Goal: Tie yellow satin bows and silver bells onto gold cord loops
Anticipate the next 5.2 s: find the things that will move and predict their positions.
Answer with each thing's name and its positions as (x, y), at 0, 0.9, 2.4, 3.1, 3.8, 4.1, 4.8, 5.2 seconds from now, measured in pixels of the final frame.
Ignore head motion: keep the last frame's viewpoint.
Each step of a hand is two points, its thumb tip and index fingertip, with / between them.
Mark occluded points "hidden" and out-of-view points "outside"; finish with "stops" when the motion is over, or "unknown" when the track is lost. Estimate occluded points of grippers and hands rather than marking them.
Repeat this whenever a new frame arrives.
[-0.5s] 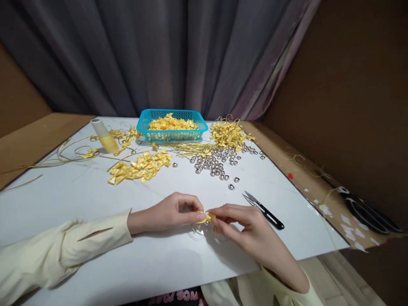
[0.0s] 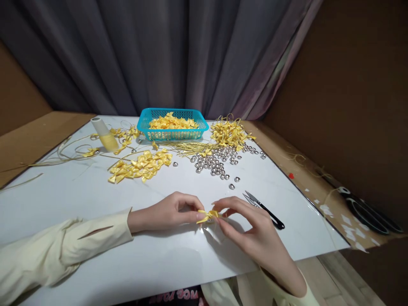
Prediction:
yellow satin bow with silver bell and gold cord: (208, 217) (205, 219) (208, 211) (207, 205) (207, 205) (207, 204) (208, 206) (207, 208)
left hand: (206, 217)/(204, 221) (205, 217)/(205, 222) (206, 211)/(204, 217) (203, 207)/(202, 212) (202, 206)/(202, 211) (203, 205)/(203, 210) (204, 206)/(204, 212) (203, 208)/(202, 213)
right hand: (219, 217)/(213, 211) (217, 216)/(205, 218) unknown

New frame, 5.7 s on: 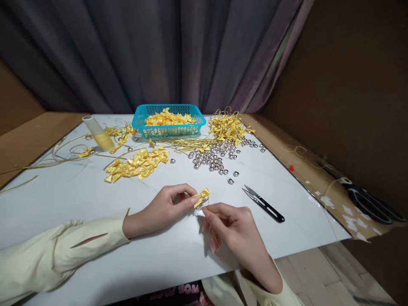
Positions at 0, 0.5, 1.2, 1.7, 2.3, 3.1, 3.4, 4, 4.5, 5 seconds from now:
right hand: (203, 210)/(201, 227) (204, 208)/(200, 222) (203, 212)/(205, 231) (203, 210)/(204, 225) (208, 208)/(200, 216) (215, 212)/(202, 216) (216, 213)/(202, 216) (217, 215)/(202, 216) (219, 214)/(205, 218) (219, 199)/(214, 206)

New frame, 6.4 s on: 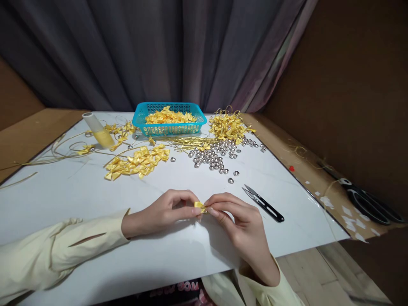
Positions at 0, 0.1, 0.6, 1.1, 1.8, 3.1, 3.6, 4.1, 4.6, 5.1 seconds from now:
left hand: (202, 210)/(200, 218) (202, 212)/(200, 217) (203, 208)/(201, 218) (204, 208)/(201, 219) (203, 208)/(203, 216) (202, 206)/(201, 217) (202, 206)/(201, 216) (202, 204)/(201, 214) (202, 199)/(202, 209) (201, 200)/(201, 210)
right hand: (212, 207)/(205, 216) (212, 207)/(205, 217) (214, 207)/(205, 216) (214, 206)/(205, 217) (213, 206)/(205, 217) (212, 205)/(205, 215) (214, 204)/(207, 209) (216, 209)/(204, 215) (224, 206)/(211, 207) (222, 222)/(212, 223)

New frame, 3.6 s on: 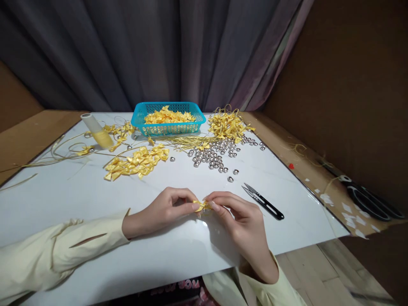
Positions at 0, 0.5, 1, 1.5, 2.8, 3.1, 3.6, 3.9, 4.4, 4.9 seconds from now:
right hand: (214, 202)/(207, 208) (215, 207)/(204, 214) (224, 205)/(210, 206) (221, 220)/(211, 221) (216, 216)/(204, 224) (211, 212)/(203, 220) (207, 207)/(205, 220) (210, 209)/(205, 221) (209, 210)/(207, 222) (216, 213)/(211, 225)

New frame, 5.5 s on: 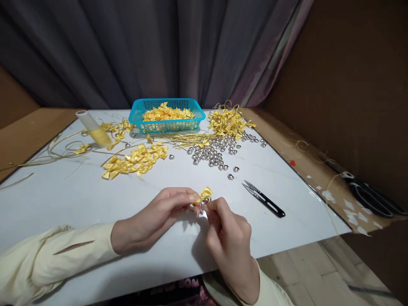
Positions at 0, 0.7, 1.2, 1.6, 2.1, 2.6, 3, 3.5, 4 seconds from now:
right hand: (216, 214)/(206, 222) (216, 209)/(209, 222) (219, 214)/(207, 221) (221, 216)/(206, 222) (221, 217)/(207, 221) (221, 216)/(206, 221) (222, 211)/(213, 221) (215, 207)/(206, 215) (227, 209)/(208, 216)

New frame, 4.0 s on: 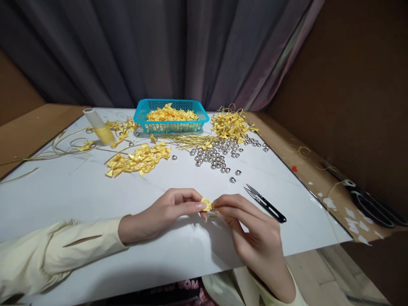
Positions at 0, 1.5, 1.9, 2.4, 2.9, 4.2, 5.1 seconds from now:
yellow satin bow with silver bell and gold cord: (207, 206) (205, 211) stops
left hand: (206, 205)/(207, 213) (207, 208)/(209, 224) (206, 209)/(207, 224) (205, 208)/(208, 224) (206, 212)/(206, 225) (208, 215)/(205, 227) (209, 210)/(211, 218)
right hand: (231, 212)/(212, 218) (225, 212)/(214, 222) (224, 212)/(213, 222) (225, 211)/(212, 223) (222, 211)/(212, 222) (231, 219)/(211, 228) (227, 210)/(211, 220)

